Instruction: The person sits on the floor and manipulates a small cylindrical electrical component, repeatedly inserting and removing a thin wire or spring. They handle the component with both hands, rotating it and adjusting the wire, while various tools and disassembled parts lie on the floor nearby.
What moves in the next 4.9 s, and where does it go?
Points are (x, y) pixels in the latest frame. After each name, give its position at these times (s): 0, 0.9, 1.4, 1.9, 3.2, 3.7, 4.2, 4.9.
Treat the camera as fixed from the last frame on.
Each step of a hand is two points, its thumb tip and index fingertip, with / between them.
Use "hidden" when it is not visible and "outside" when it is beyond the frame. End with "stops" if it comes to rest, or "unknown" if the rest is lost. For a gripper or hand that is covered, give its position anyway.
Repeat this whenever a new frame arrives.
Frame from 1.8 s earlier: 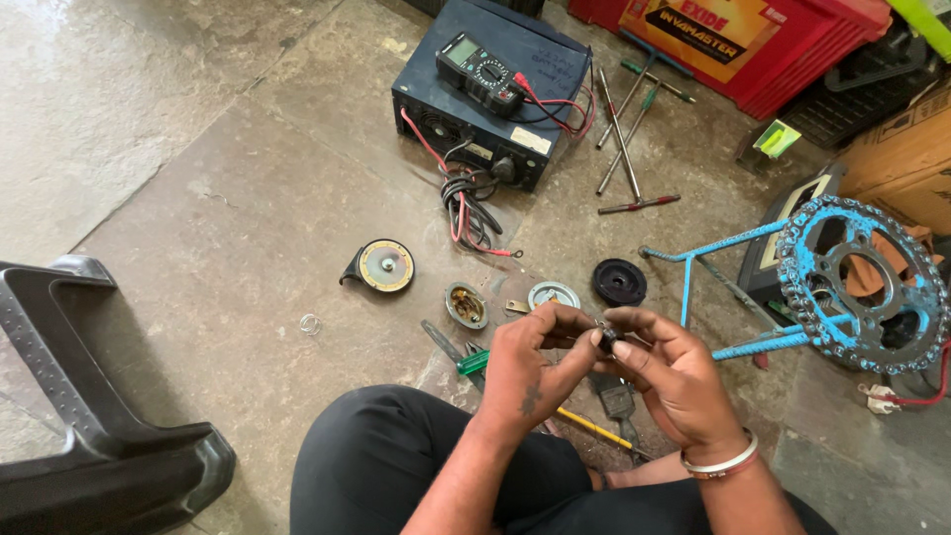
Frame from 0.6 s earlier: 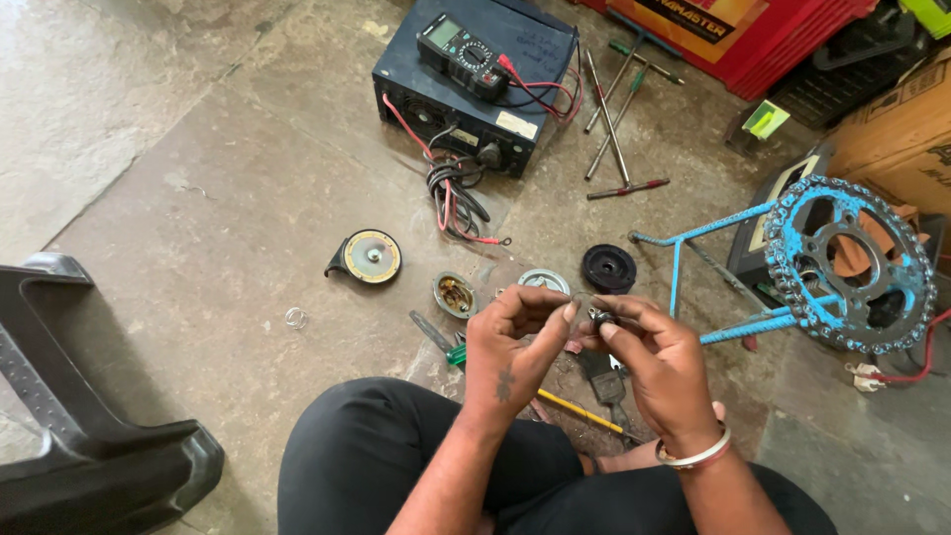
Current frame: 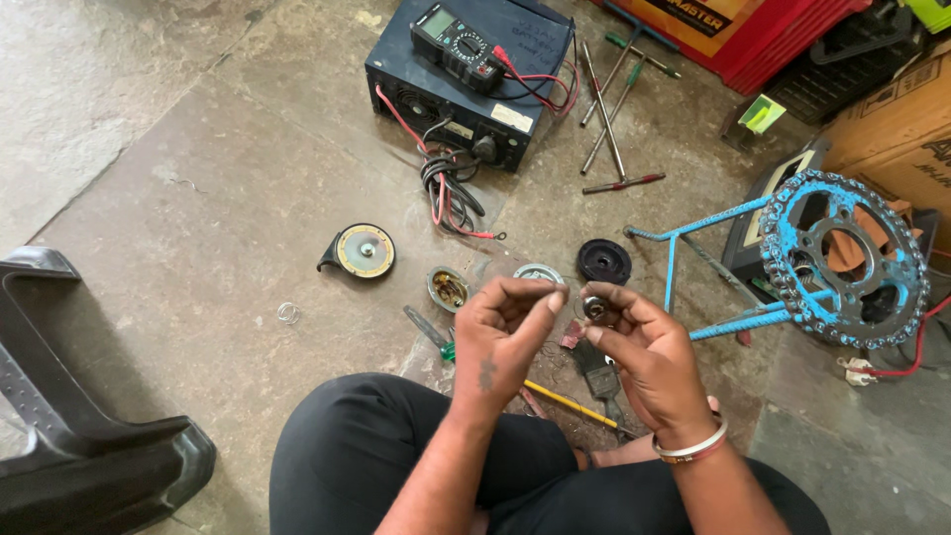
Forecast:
small black cylindrical coil bobbin: (593, 308) (598, 311) (594, 313) (590, 311) (599, 304) (595, 310) (614, 307) (624, 302)
thin copper wire: hidden (557, 276) (551, 270) (544, 264) (484, 252) (460, 247) hidden hidden
left hand: (553, 300)/(551, 290) (535, 289)/(533, 278) (529, 289)/(525, 278) (520, 285)/(517, 273) (447, 260)/(445, 251) (415, 259)/(417, 249) (403, 259)/(400, 246) (365, 258)/(363, 249)
right hand: (596, 329)/(590, 293) (604, 320)/(595, 294) (597, 324)/(598, 300) (592, 323)/(592, 295) (601, 317)/(601, 293) (593, 323)/(594, 298) (617, 319)/(610, 290) (611, 297)/(608, 269)

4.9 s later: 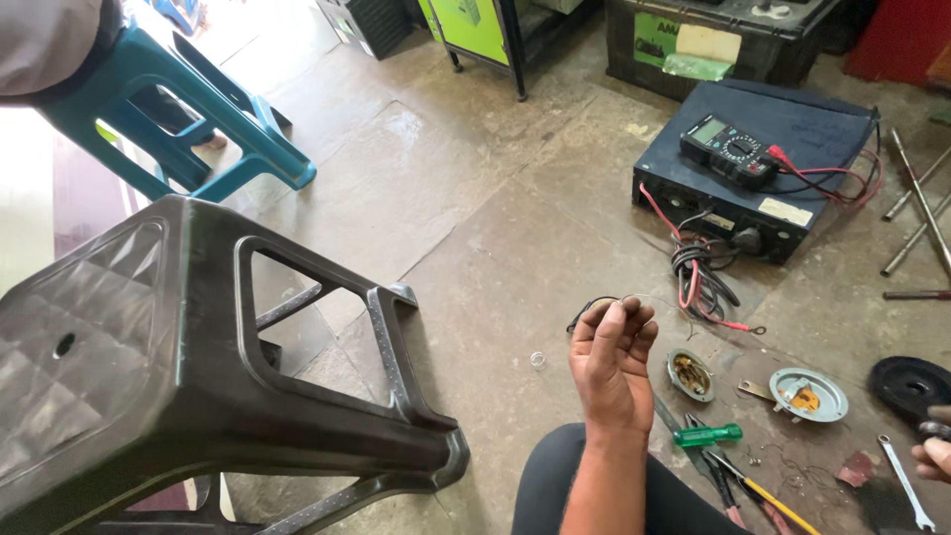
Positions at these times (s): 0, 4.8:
left hand: (613, 314)/(612, 307) (827, 508)/(834, 480)

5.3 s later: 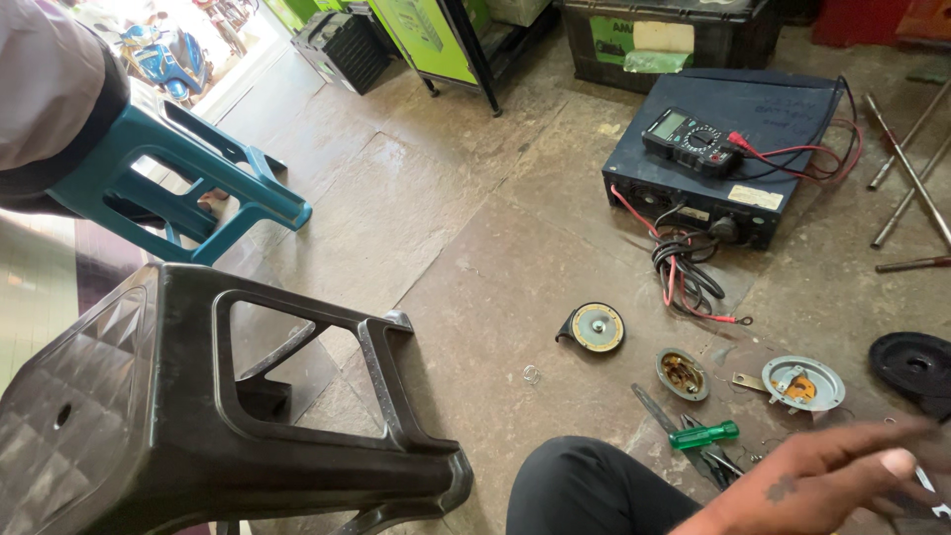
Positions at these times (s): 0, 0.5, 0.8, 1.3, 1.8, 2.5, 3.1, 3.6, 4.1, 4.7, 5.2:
thin copper wire: hidden hidden hidden hidden hidden (828, 367) (796, 352) (750, 328) (728, 322) (714, 322) (667, 314)
left hand: (880, 467)/(903, 444) (873, 415)/(869, 388) (823, 398)/(827, 386) (939, 445)/(950, 425) (899, 414)/(902, 414) (822, 374)/(831, 373) (797, 362)/(807, 360) (748, 337)/(759, 335) (726, 331)/(736, 326) (711, 332)/(717, 322) (668, 320)/(675, 312)

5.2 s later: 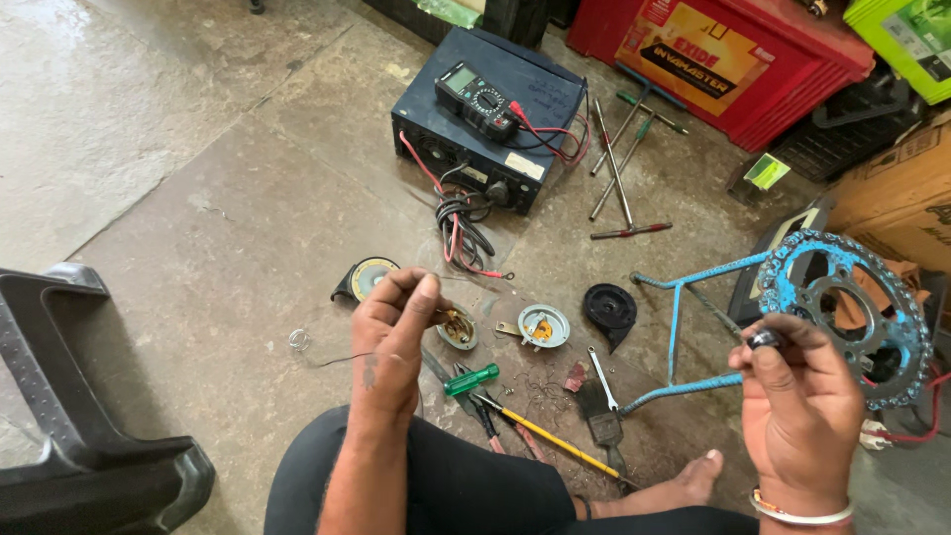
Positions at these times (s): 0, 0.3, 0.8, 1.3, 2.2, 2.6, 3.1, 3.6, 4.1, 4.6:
small black cylindrical coil bobbin: (764, 340) (760, 343) (760, 337) (771, 340) (664, 352) (609, 370) stops
thin copper wire: (428, 278) (402, 270) (391, 268) (395, 270) hidden hidden hidden hidden hidden hidden
left hand: (430, 285)/(435, 277) (405, 276)/(411, 273) (388, 274)/(391, 268) (393, 279)/(402, 279) (565, 381)/(557, 369) (592, 382)/(592, 355) (590, 381)/(588, 364) (585, 385)/(588, 366) (582, 386)/(594, 362) (584, 387)/(596, 357)
right hand: (767, 352)/(767, 329) (762, 356)/(761, 327) (772, 351)/(769, 326) (776, 350)/(773, 326) (681, 362)/(666, 337) (621, 387)/(618, 354) (615, 390)/(616, 361) (616, 392)/(613, 359) (617, 383)/(604, 357) (621, 379)/(602, 358)

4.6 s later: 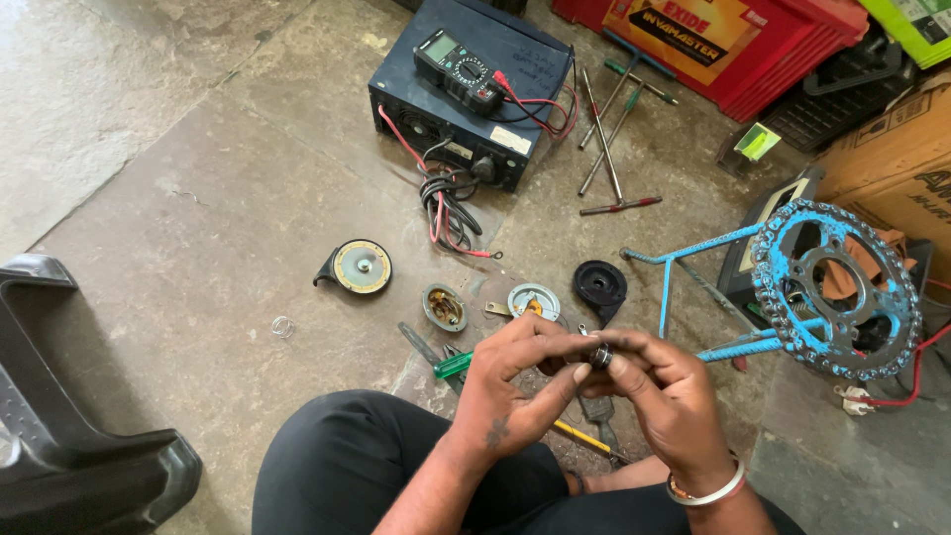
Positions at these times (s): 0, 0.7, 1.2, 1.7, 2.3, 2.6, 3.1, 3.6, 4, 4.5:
left hand: (580, 371)/(592, 340) (580, 370)/(584, 343) (585, 373)/(578, 352) (584, 371)/(585, 349) stops
right hand: (616, 360)/(597, 340) (613, 361)/(597, 338) (612, 372)/(610, 344) (611, 376)/(619, 341) (603, 387)/(616, 354) (624, 362)/(620, 335) (629, 359)/(613, 342) (619, 371)/(608, 336) (615, 367)/(612, 333) (613, 366)/(607, 337)

